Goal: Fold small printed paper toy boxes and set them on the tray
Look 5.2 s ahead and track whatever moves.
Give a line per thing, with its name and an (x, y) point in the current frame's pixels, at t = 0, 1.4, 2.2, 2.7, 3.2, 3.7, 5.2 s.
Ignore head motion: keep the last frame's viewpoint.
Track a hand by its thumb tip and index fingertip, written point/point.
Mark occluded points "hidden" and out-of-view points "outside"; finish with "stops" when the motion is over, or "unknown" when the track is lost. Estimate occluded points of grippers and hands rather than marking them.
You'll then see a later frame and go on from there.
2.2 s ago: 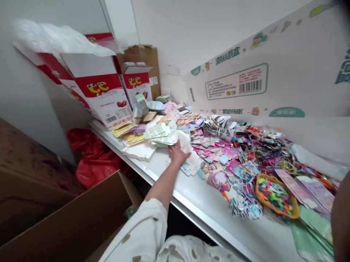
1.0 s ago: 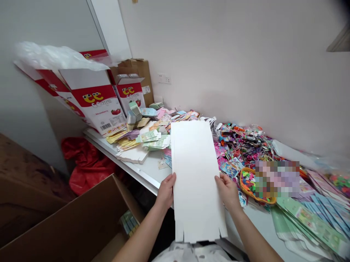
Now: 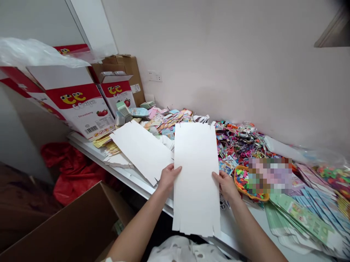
white cardboard tray blank: (196, 178) (213, 176) (204, 207) (199, 205) (200, 200) stops
flat white cardboard sheet: (143, 151) hidden (155, 134) stops
right hand: (213, 173)/(213, 173) (232, 168)/(231, 167) (214, 182)/(216, 186) (213, 173)/(213, 170) (209, 161)/(212, 157) (212, 157)/(210, 155) (212, 158)/(210, 156)

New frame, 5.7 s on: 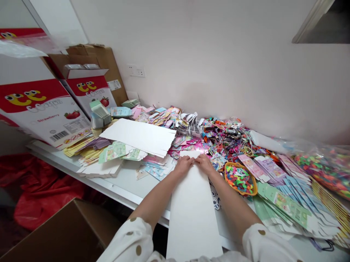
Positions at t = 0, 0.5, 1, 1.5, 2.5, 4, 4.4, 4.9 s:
white cardboard tray blank: (193, 205) (193, 207) (192, 207) (193, 208) (193, 208) (192, 214) (204, 188) (193, 195)
left hand: (192, 163)/(193, 162) (193, 162)/(193, 163) (181, 161)/(182, 154) (184, 160)/(185, 158) (186, 164)/(187, 161) (178, 157)/(180, 155) (161, 172)/(159, 157) (179, 193)/(181, 182)
right hand: (196, 162)/(194, 163) (195, 156)/(194, 154) (196, 159)/(197, 160) (197, 159)/(198, 161) (195, 163)/(195, 160) (195, 165)/(193, 159) (219, 165)/(218, 165) (221, 167)/(223, 163)

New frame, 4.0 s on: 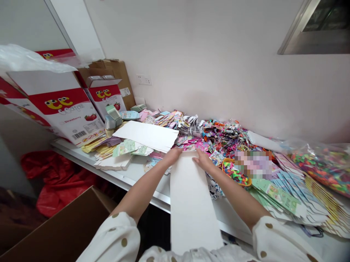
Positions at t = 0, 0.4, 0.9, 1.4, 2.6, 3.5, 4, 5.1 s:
white cardboard tray blank: (192, 200) (201, 172) (193, 181) (196, 201) (195, 200) (198, 198) (198, 202) (199, 205)
left hand: (180, 151)/(182, 150) (166, 158)/(164, 148) (181, 178)/(182, 171) (180, 185)/(180, 184) (184, 164)/(186, 165) (189, 165)/(190, 165) (189, 165)/(190, 164) (192, 170)/(195, 164)
right hand: (195, 159)/(194, 154) (214, 154)/(213, 155) (216, 157)/(218, 155) (207, 185)/(205, 184) (204, 164)/(203, 162) (205, 161)/(202, 160) (198, 162)/(196, 164) (198, 165)/(197, 166)

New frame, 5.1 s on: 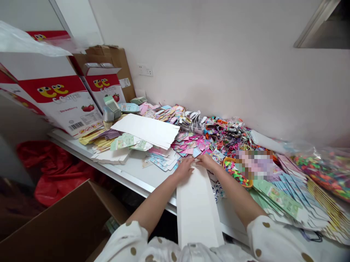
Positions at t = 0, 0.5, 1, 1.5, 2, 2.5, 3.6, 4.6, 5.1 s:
white cardboard tray blank: (197, 204) (197, 204) (197, 202) (198, 203) (196, 204) (194, 201) (194, 195) (188, 187) (175, 185)
flat white cardboard sheet: (147, 130) (147, 130) (147, 130) (147, 130) (147, 130) (147, 130) (143, 122) (145, 128) (145, 128)
stack of pink and white box blanks: (164, 157) (164, 157) (164, 157) (164, 157) (164, 157) (164, 157) (164, 157) (153, 146) (145, 148)
left hand: (191, 168)/(194, 162) (182, 163)/(184, 161) (184, 162)/(185, 158) (188, 167)/(190, 165) (186, 163)/(188, 164) (185, 160)/(187, 161) (136, 125)/(125, 122) (150, 160)/(158, 157) (95, 175)/(85, 173)
right hand: (197, 163)/(197, 164) (198, 163)/(195, 161) (198, 163)/(196, 162) (199, 167)/(197, 165) (196, 163)/(192, 161) (198, 161)/(196, 156) (207, 203)/(201, 195) (197, 185)/(194, 180) (183, 187)/(182, 182)

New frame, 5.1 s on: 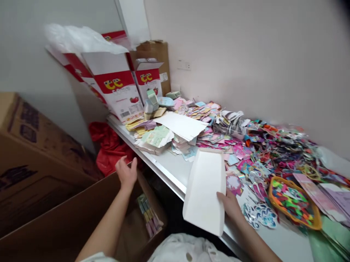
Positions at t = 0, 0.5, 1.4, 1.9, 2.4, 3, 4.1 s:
white cardboard tray blank: (207, 189) (204, 198) (205, 187) (219, 193) (213, 188) (219, 185) (207, 187)
flat white cardboard sheet: (182, 124) (182, 124) (182, 124) (182, 124) (182, 124) (182, 124) (214, 100)
bunch of green printed box blanks: (163, 136) (163, 136) (156, 130) (159, 133) (157, 129) (166, 116) (164, 141)
stack of green printed box blanks: (153, 136) (152, 134) (150, 132) (152, 136) (147, 133) (154, 127) (154, 127)
right hand: (217, 195)/(214, 188) (215, 201)/(214, 194) (216, 190)/(213, 185) (230, 195)/(227, 189) (226, 195)/(222, 189) (233, 192)/(230, 186) (227, 104)/(229, 105)

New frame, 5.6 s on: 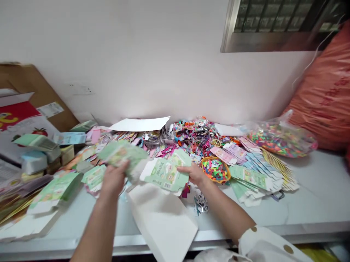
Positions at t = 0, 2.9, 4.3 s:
bunch of green printed box blanks: (167, 173) (124, 161) (159, 173)
stack of green printed box blanks: (56, 191) (38, 202) (38, 202)
left hand: (130, 160)/(129, 157) (58, 196)/(53, 198) unknown
right hand: (178, 170)/(175, 162) (125, 165)/(126, 159) (162, 176)/(161, 172)

